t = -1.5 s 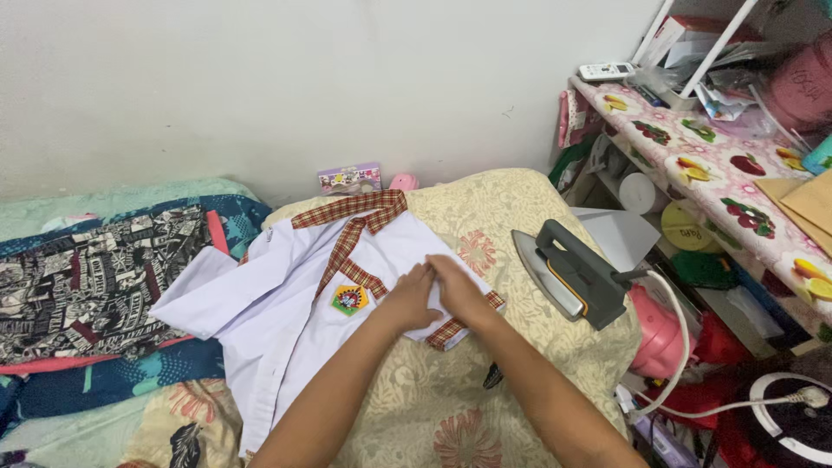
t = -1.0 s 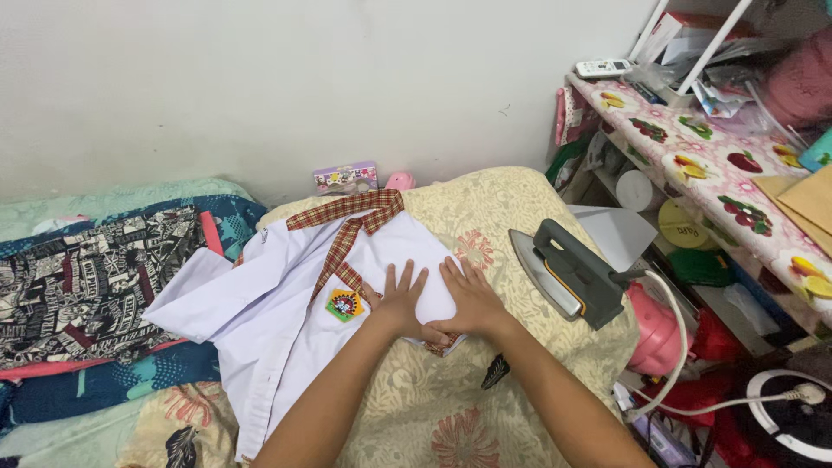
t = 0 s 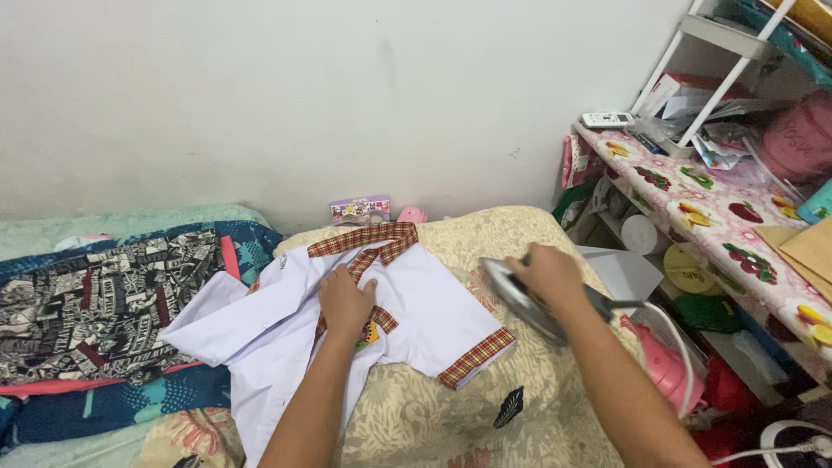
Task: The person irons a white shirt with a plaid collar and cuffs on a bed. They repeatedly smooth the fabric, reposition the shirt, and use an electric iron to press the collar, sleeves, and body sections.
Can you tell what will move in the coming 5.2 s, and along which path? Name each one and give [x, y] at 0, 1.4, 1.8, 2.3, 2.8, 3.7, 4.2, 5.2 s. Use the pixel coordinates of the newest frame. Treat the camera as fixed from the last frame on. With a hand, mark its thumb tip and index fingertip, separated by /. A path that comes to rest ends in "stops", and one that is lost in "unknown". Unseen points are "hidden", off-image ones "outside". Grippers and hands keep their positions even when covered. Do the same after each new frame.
dark gray electric iron: [542, 300] [486, 290] [460, 266] [464, 284] [432, 249] [467, 286] [442, 255] [477, 303]
left hand: [374, 284]/[345, 270] [344, 266]/[336, 272] [343, 266]/[336, 273] [345, 264]/[341, 274] [346, 264]/[342, 271] [344, 264]/[340, 274] [342, 264]/[340, 275] [373, 288]/[351, 269]
right hand: [506, 263]/[528, 268] [452, 259]/[466, 259] [427, 240]/[437, 222] [428, 267]/[443, 262] [400, 245]/[412, 237] [443, 290]/[455, 281] [411, 248]/[420, 244] [457, 307]/[466, 300]

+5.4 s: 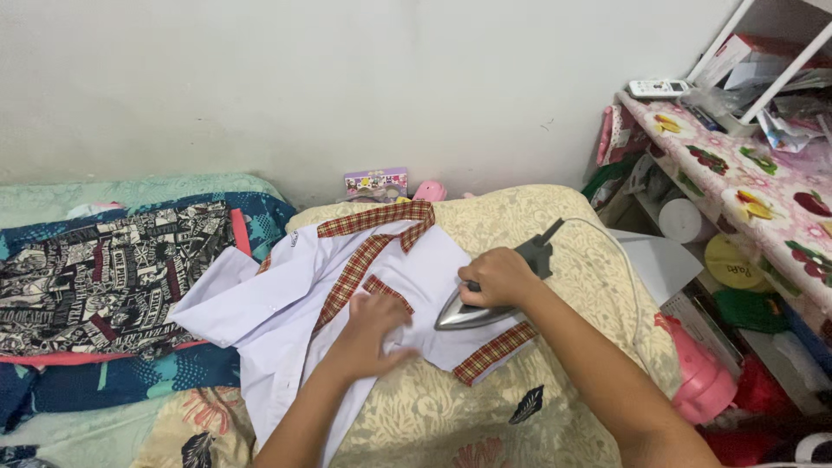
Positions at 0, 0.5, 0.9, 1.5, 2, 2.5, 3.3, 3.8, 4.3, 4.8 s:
dark gray electric iron: [494, 289] [469, 321] [475, 307] [487, 292] [474, 319] [523, 283] [484, 351] [524, 317] [478, 350] [529, 294]
left hand: [409, 353]/[403, 326] [386, 355]/[389, 348] [389, 355]/[392, 349] [387, 355]/[390, 351] [387, 357]/[389, 353] stops
right hand: [464, 290]/[475, 284] [444, 326]/[456, 317] [448, 315]/[458, 306] [460, 295]/[467, 285] [447, 326]/[458, 315] [488, 277]/[500, 273] [448, 357]/[458, 347] [486, 310]/[498, 304] [444, 349]/[458, 343] [490, 274]/[503, 272]

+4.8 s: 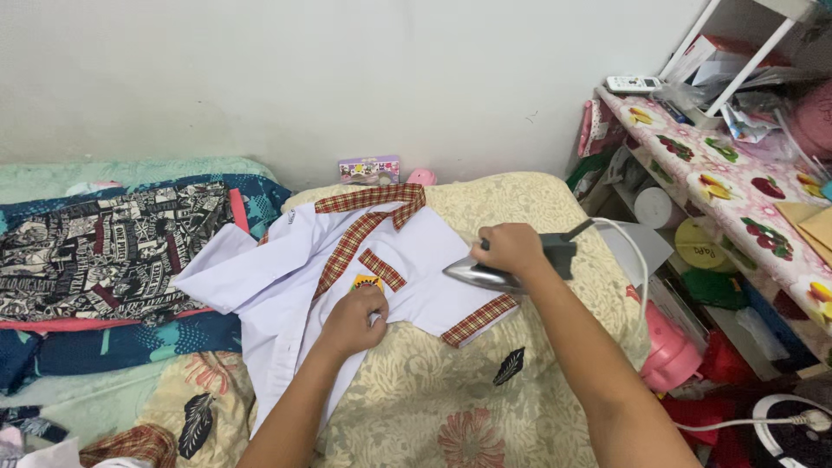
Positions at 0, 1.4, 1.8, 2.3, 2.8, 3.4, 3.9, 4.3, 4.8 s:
white shirt with plaid collar and cuffs: [329, 277] [345, 272] [348, 282] [307, 282] [285, 257] [345, 149] [353, 206] [361, 244] [375, 261]
dark gray electric iron: [511, 264] [559, 255] stops
left hand: [380, 319]/[379, 316] [419, 232]/[432, 227] [377, 205]/[381, 193] [287, 201]/[286, 197] [244, 180]/[247, 171] [304, 200]/[301, 194] [324, 256]/[329, 251] [345, 315]/[349, 313] [342, 345]/[344, 336]
right hand: [475, 244]/[486, 243] [462, 261]/[466, 255] [436, 278]/[446, 261] [336, 291]/[344, 268] [314, 222]/[319, 197] [398, 167]/[375, 141] [443, 222]/[441, 218] [469, 283]/[466, 278] [483, 319]/[479, 311]

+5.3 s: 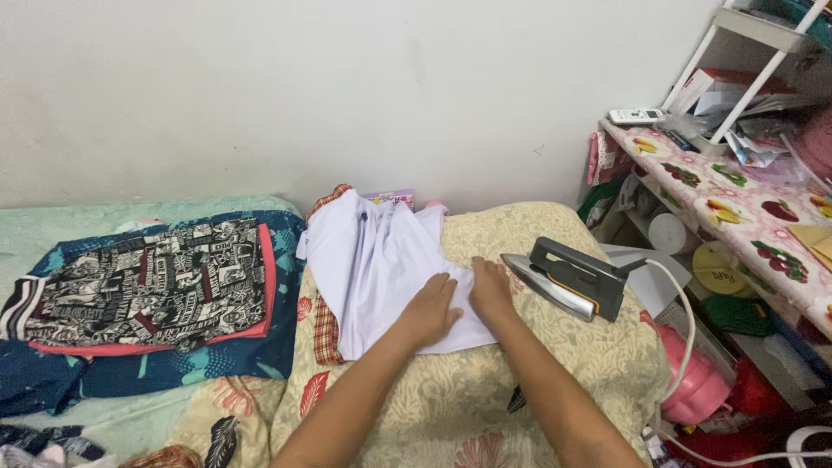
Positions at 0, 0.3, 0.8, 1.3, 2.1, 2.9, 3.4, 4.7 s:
dark gray electric iron: [568, 279] [568, 279] [568, 279] [568, 279] [568, 279] [554, 291] [485, 311] [481, 305]
left hand: [459, 313]/[453, 283] [466, 328]/[449, 287] [440, 298]/[442, 268] [436, 287]/[446, 271] [461, 317]/[450, 282] [429, 339]/[434, 334] [338, 335]/[313, 342] [331, 347]/[339, 322]
right hand: [481, 284]/[474, 261] [475, 277]/[468, 262] [447, 299]/[448, 272] [449, 303]/[470, 275] [465, 313]/[474, 284] [534, 264]/[546, 249] [451, 306]/[473, 290] [444, 305]/[465, 291]

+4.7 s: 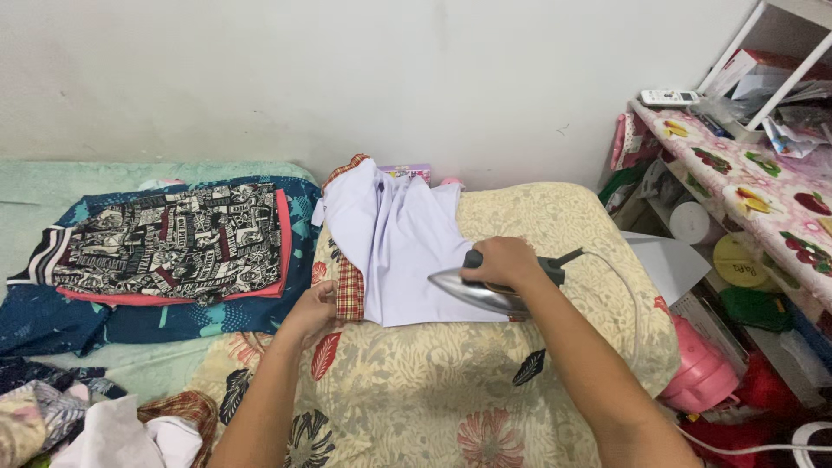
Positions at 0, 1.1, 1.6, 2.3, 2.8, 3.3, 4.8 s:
white shirt with plaid collar and cuffs: [400, 250] [389, 245] [383, 243] [384, 241] [387, 241] [383, 245] [400, 253]
dark gray electric iron: [497, 282] [428, 297] [417, 293] [411, 297] [423, 287] [428, 279] [525, 289]
left hand: [347, 313]/[356, 290] [339, 330]/[341, 318] [336, 338]/[333, 327] [338, 340]/[331, 329] [337, 341]/[334, 330] [338, 342]/[335, 327] [349, 328]/[337, 295]
right hand: [461, 279]/[481, 268] [403, 308]/[423, 287] [392, 303]/[406, 281] [393, 312]/[407, 289] [402, 300]/[417, 278] [406, 289]/[416, 266] [495, 294]/[506, 277]

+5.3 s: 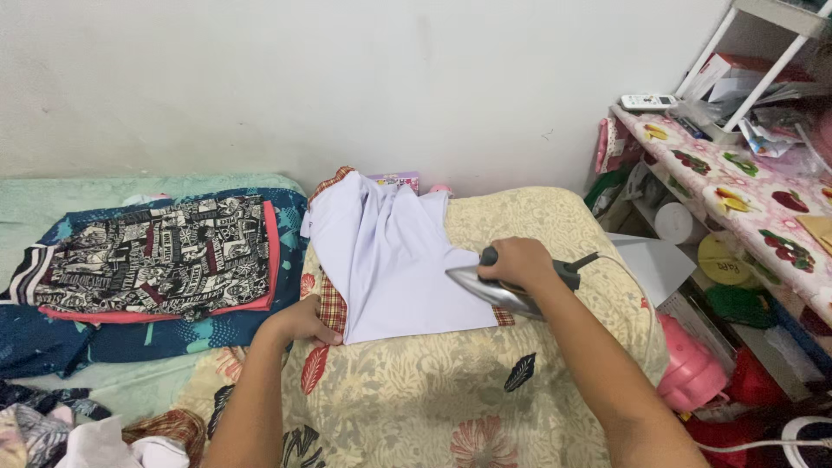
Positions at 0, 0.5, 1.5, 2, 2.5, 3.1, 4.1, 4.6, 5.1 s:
white shirt with plaid collar and cuffs: [390, 260] [396, 263] [397, 260] [384, 265] [316, 218] [338, 233] [402, 259] [392, 250] [323, 238]
dark gray electric iron: [512, 282] [554, 278] [567, 278] stops
left hand: [338, 341]/[320, 304] [343, 321]/[327, 312] [359, 331]/[352, 330] [307, 297]/[308, 288] [248, 163]/[253, 149] [274, 242]/[267, 237] [295, 291]/[282, 323] [267, 235]/[276, 233] [155, 191]/[153, 172]
right hand: [479, 274]/[497, 262] [519, 253]/[544, 247] [354, 267]/[345, 267] [403, 235]/[400, 227] [406, 212]/[405, 203] [450, 210]/[445, 202] [511, 243]/[501, 235] [491, 233]/[486, 228] [467, 250]/[462, 244]

